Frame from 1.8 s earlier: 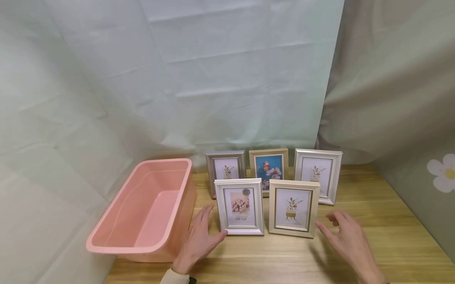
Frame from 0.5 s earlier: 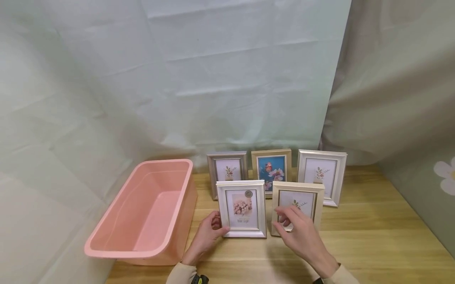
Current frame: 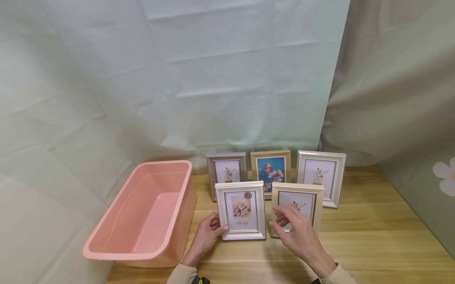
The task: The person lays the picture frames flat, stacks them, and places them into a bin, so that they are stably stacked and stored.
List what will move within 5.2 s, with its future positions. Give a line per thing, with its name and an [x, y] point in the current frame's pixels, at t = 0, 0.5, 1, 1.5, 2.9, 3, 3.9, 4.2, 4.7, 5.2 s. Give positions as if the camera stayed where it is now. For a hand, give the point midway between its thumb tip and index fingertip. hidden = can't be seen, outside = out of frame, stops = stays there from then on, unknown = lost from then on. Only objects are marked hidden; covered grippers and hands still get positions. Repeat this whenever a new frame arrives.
white picture frame with pink bouquet print: [241, 211] [235, 213] [242, 232] [247, 243] [252, 247] [254, 246] [252, 241] [246, 245] [245, 245] [243, 246]
left hand: [219, 226] [210, 229] [210, 240] [212, 246] [207, 231] [207, 232] [207, 253] [207, 261] stops
right hand: [265, 219] [264, 213] [262, 217] [261, 232] [277, 238] [279, 238] [280, 240] [268, 244] [264, 254] [262, 259]

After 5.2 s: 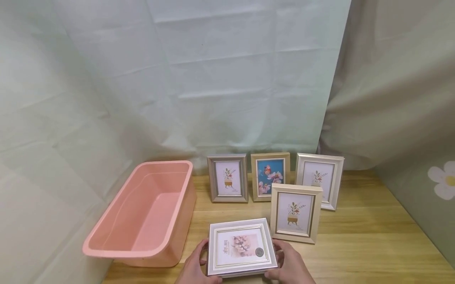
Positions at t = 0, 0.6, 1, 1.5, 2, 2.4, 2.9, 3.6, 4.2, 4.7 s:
cream picture frame with plant print: [296, 213] [296, 213] [296, 213] [296, 213] [296, 213] [296, 213] [296, 213] [297, 213] [297, 213] [301, 205]
left hand: [207, 259] [206, 260] [205, 261] [204, 260] [203, 259] [203, 259] [203, 259] [204, 259] [200, 252] [208, 242]
right hand: [261, 259] [257, 262] [258, 260] [258, 260] [268, 248] [292, 218] [306, 193] [303, 195] [306, 197] [317, 192]

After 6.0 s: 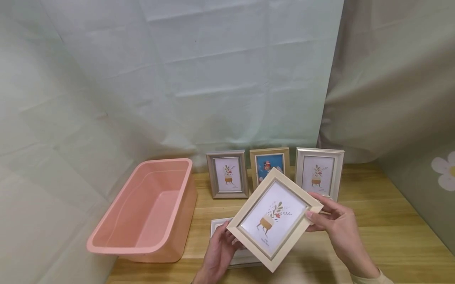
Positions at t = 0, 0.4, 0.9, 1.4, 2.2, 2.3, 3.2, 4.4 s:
cream picture frame with plant print: [274, 219] [275, 216] [275, 211] [266, 217] [247, 227] [246, 228] [244, 238] [242, 240]
left hand: [226, 222] [230, 225] [233, 230] [232, 238] [212, 242] [211, 243] [211, 249] [209, 253]
right hand: [298, 204] [299, 204] [298, 203] [289, 217] [270, 236] [268, 237] [263, 250] [260, 253]

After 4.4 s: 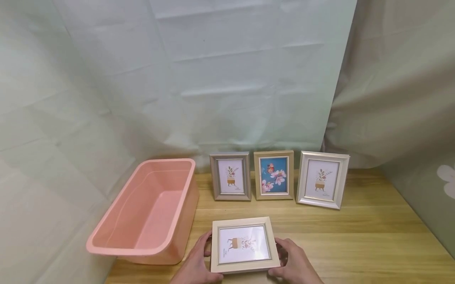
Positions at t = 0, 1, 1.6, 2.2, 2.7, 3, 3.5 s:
left hand: [210, 255] [213, 255] [213, 253] [212, 250] [208, 247] stops
right hand: [263, 257] [266, 247] [255, 201] [243, 169] [238, 160] [236, 160] [235, 159]

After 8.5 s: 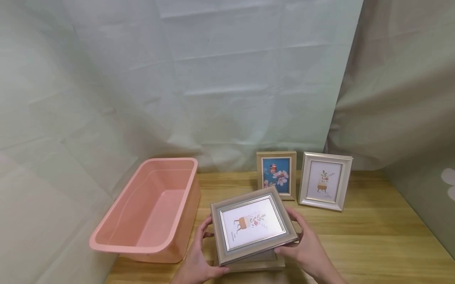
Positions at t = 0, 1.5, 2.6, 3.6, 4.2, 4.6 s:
gray picture frame with plant print: [253, 225] [246, 235] [248, 236] stops
right hand: [273, 230] [262, 245] [264, 248] [266, 240] [280, 197] unknown

